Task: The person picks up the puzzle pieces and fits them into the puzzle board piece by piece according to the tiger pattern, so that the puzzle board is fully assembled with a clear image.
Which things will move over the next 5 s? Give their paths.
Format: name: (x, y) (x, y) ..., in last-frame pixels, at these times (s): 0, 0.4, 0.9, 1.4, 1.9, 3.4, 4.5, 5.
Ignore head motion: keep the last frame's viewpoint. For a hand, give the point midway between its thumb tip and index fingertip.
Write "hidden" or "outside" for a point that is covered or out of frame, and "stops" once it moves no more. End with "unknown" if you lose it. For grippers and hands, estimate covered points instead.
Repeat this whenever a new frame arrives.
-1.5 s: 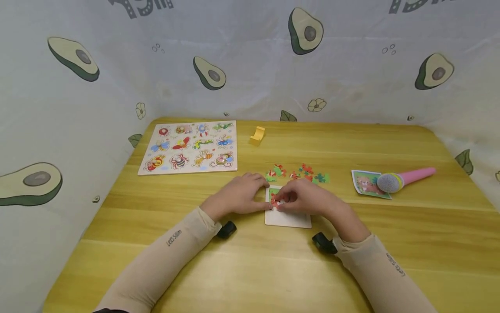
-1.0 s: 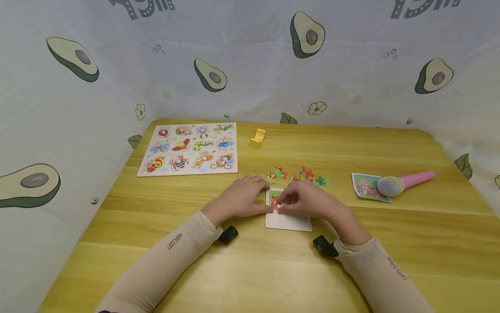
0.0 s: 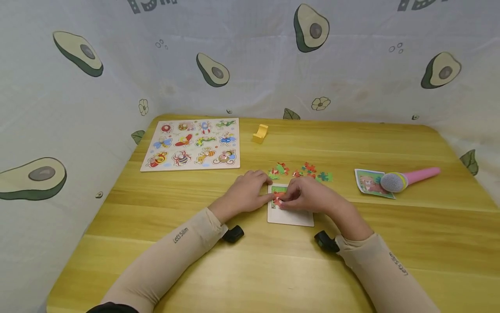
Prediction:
right hand: (292, 208) (291, 211) (289, 206) (291, 210) (290, 204) (301, 197) (312, 174) (313, 175)

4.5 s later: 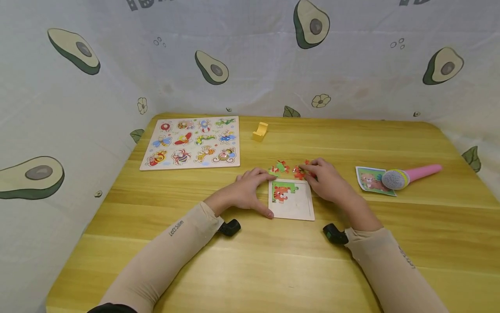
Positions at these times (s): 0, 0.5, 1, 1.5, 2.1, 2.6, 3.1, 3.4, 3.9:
orange tiger face puzzle piece: (299, 173) (300, 173) (300, 173) (301, 172) (297, 185) (289, 197) stops
right hand: (313, 172) (314, 173) (314, 173) (314, 173) (310, 187) (301, 199) (300, 198) stops

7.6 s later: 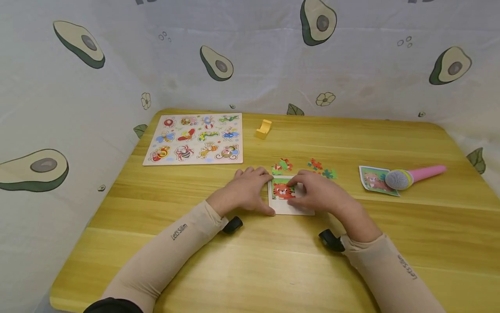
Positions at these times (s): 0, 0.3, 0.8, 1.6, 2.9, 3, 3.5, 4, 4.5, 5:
light green corner puzzle piece with tiger paw: (277, 169) (277, 169) (277, 169) (277, 169) (272, 167) (272, 167) (268, 167) (276, 202) stops
left hand: (285, 196) (284, 196) (284, 195) (284, 182) (281, 167) (281, 167) (277, 169) (283, 202) (285, 205) (287, 203)

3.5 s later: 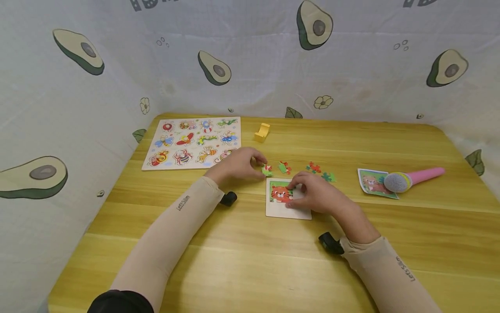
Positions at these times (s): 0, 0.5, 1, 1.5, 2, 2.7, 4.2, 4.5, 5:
light green corner puzzle piece with tiger paw: (266, 170) (274, 206) stops
left hand: (276, 172) (282, 206) (284, 208) (286, 207) (286, 207) (286, 208) (282, 197) stops
right hand: (296, 199) (296, 199) (296, 199) (296, 199) (297, 199) (297, 199) (303, 184) (302, 177) (296, 172)

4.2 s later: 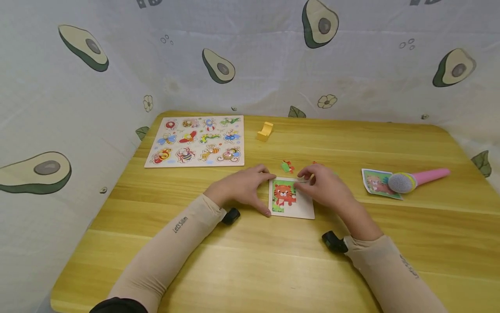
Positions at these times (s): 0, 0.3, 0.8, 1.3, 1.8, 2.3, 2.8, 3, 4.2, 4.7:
green and orange tiger legs puzzle piece: (287, 166) (287, 166) (287, 166) (288, 167) (298, 170) (301, 184) (294, 203) (291, 206) stops
right hand: (306, 184) (305, 177) (299, 171) (300, 172) (311, 174) (315, 188) (306, 206) (303, 210) (299, 212) (298, 211)

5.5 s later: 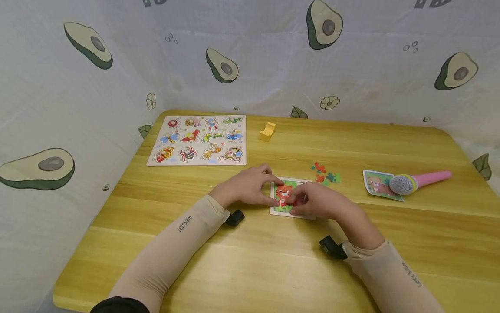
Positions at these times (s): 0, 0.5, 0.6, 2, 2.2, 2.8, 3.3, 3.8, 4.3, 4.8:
right hand: (299, 211) (300, 211) (301, 210) (302, 212) (303, 213) (304, 213) (310, 205) (346, 187) (345, 180) (343, 180)

